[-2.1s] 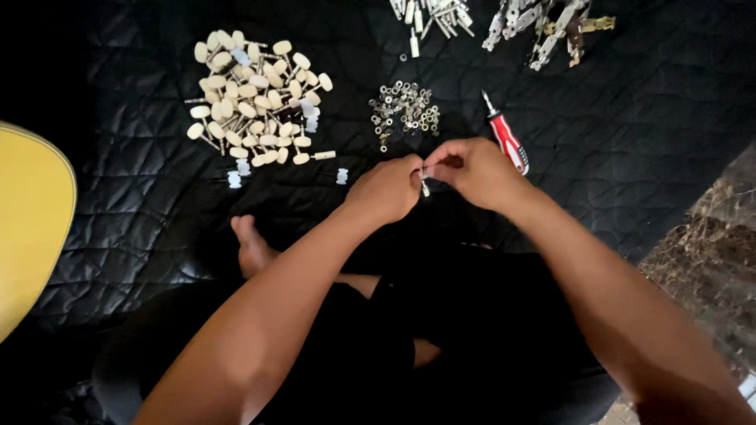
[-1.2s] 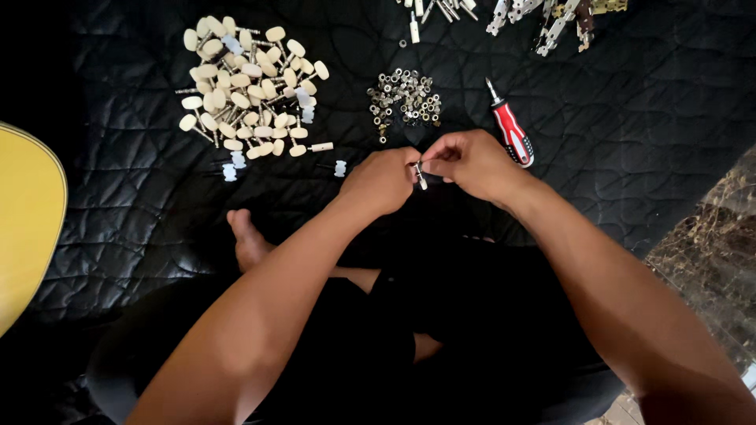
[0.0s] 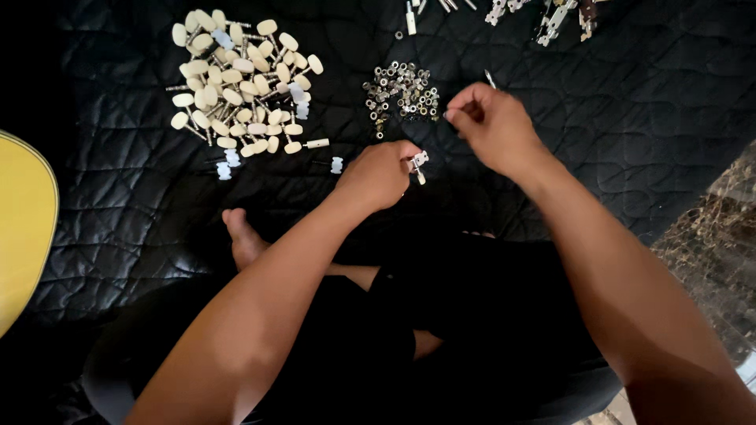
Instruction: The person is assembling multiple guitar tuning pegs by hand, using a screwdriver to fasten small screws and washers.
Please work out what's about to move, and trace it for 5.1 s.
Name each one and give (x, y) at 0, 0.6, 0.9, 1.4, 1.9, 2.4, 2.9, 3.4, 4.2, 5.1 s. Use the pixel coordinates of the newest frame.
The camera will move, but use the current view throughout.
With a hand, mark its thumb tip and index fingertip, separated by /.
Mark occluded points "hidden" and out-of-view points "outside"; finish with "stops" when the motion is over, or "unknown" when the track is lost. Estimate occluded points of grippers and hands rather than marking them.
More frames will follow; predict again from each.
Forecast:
right hand: (451, 119)/(452, 113) (453, 100)/(448, 94) (445, 98)/(434, 88) (414, 109)/(409, 105) (435, 131)/(430, 126) (426, 165)/(421, 157) (425, 163)/(420, 158) (418, 163)/(418, 156) (432, 158)/(423, 149) (388, 105)/(389, 105)

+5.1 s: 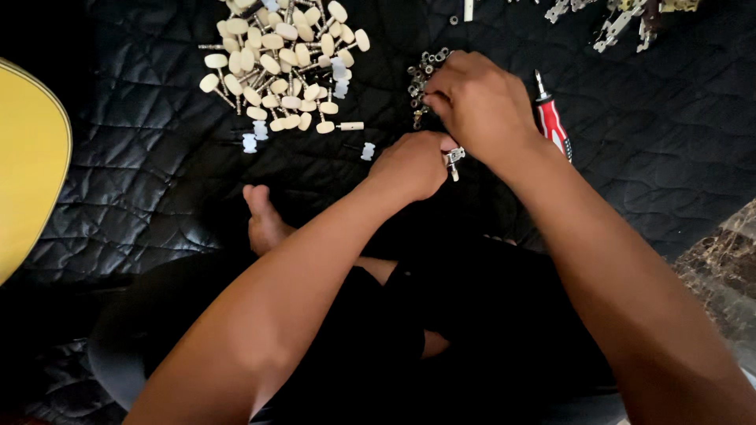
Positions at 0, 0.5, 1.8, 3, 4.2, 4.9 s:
left hand: (431, 159)/(461, 146) (433, 158)/(459, 156) (447, 157)/(455, 156) (443, 160)/(453, 161) (439, 166)/(442, 163) (438, 160)/(443, 160)
right hand: (431, 96)/(432, 96) (434, 103)/(427, 97) (469, 169)/(465, 156) (470, 165)/(461, 154) (456, 162)/(453, 149) (466, 122)/(457, 110)

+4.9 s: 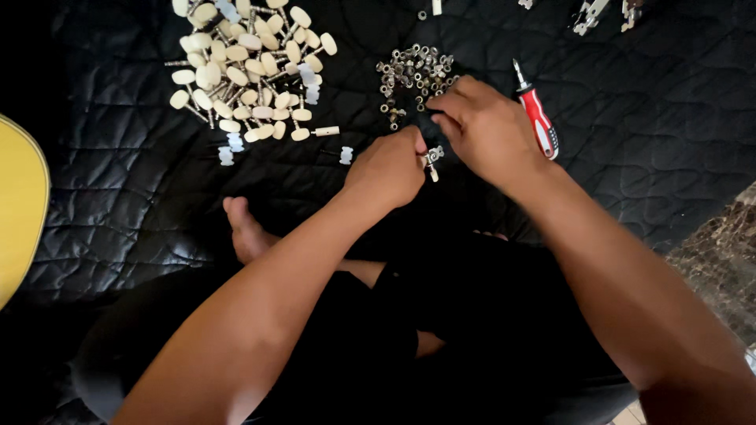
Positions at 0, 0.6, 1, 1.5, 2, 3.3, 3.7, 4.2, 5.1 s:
right hand: (441, 117)/(430, 106) (439, 120)/(443, 125) (443, 115)/(442, 117) (457, 120)/(456, 120) (445, 159)/(437, 158) (433, 152)/(434, 153) (439, 153)/(436, 156) (435, 155)/(434, 154) (440, 151)/(439, 153)

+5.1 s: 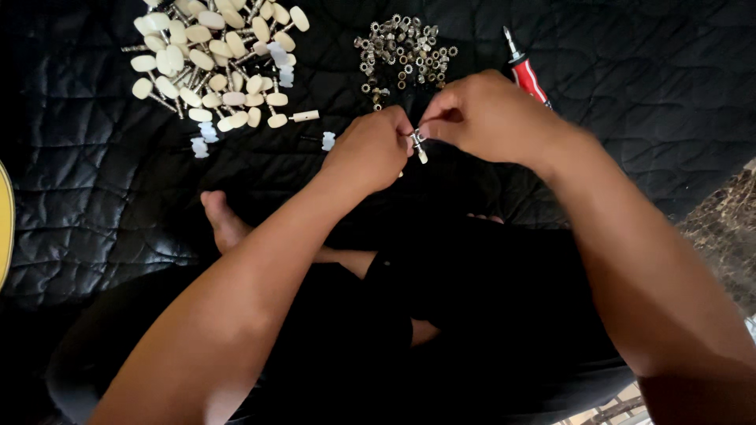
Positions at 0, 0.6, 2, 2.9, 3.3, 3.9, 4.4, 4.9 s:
stars-and-stripes screwdriver: (526, 78) (533, 73) (469, 174) (461, 153) (462, 147) (459, 140) (454, 144) (463, 145)
right hand: (426, 131)/(425, 132) (534, 106)/(549, 72) (480, 191)/(474, 158) (457, 171)/(465, 134) (459, 174)/(467, 131) (465, 134)/(487, 118) (462, 155)/(476, 135) (470, 161)/(475, 117)

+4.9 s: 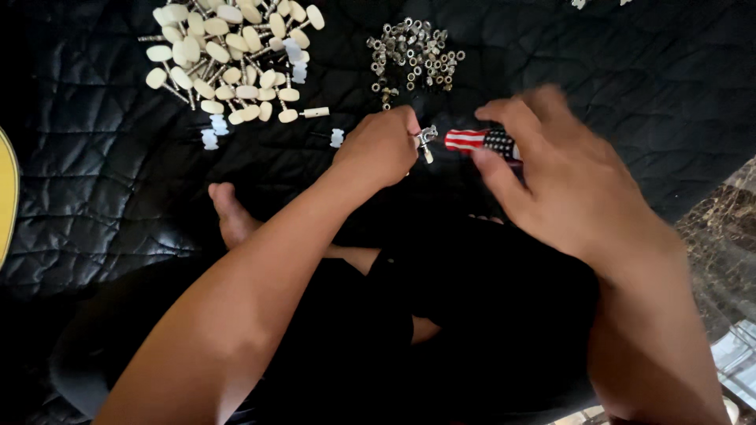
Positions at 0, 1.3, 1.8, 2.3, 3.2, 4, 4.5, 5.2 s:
metal tuner strip with cream knobs: (425, 139) (426, 139) (427, 140) (426, 140) (432, 139) (434, 136) (436, 137) (425, 84)
stars-and-stripes screwdriver: (474, 141) (468, 143) (463, 143) (463, 151) (454, 158) (465, 151) (467, 152) (476, 127)
left hand: (407, 142)/(417, 142) (407, 139)/(417, 143) (406, 142)/(418, 141) (410, 146)/(415, 143) (422, 146)/(421, 146) (423, 142)/(424, 139) (423, 142)/(424, 137) (409, 88)/(417, 74)
right hand: (480, 157)/(485, 116) (480, 168)/(477, 131) (466, 146)/(490, 122) (483, 182)/(481, 160) (462, 180)/(466, 168) (460, 168)/(466, 150) (455, 173)/(463, 155) (478, 161)/(484, 129)

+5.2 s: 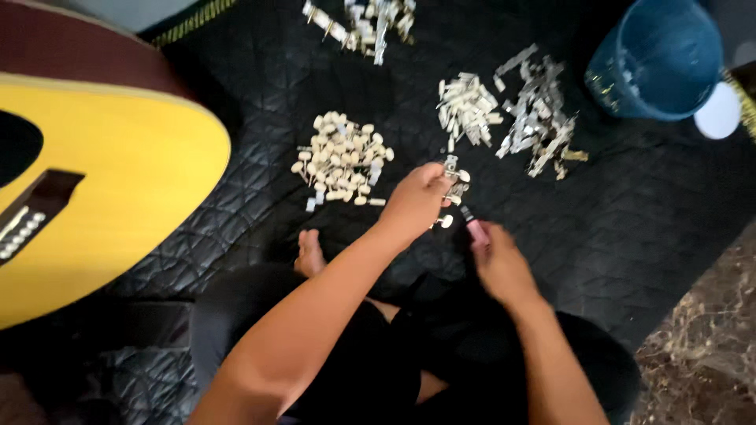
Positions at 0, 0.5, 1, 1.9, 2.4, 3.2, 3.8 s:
metal tuner strip with cream knobs: (450, 191) (454, 170) (399, 127) (382, 50) stops
stars-and-stripes screwdriver: (476, 230) (464, 253) stops
bare metal tuner plate: hidden hidden hidden hidden (553, 149) (568, 129) (442, 155)
left hand: (446, 184)/(448, 182) (442, 156)/(450, 144) (456, 145)/(437, 117) (386, 105)/(394, 92) (417, 126)/(424, 114) (412, 120)/(421, 112) (437, 157)/(444, 159)
right hand: (478, 243)/(482, 228) (465, 196)/(465, 178) (410, 133)/(411, 129) (515, 165)/(521, 160) (526, 168)/(546, 165) (551, 149)/(554, 152) (443, 162)/(449, 153)

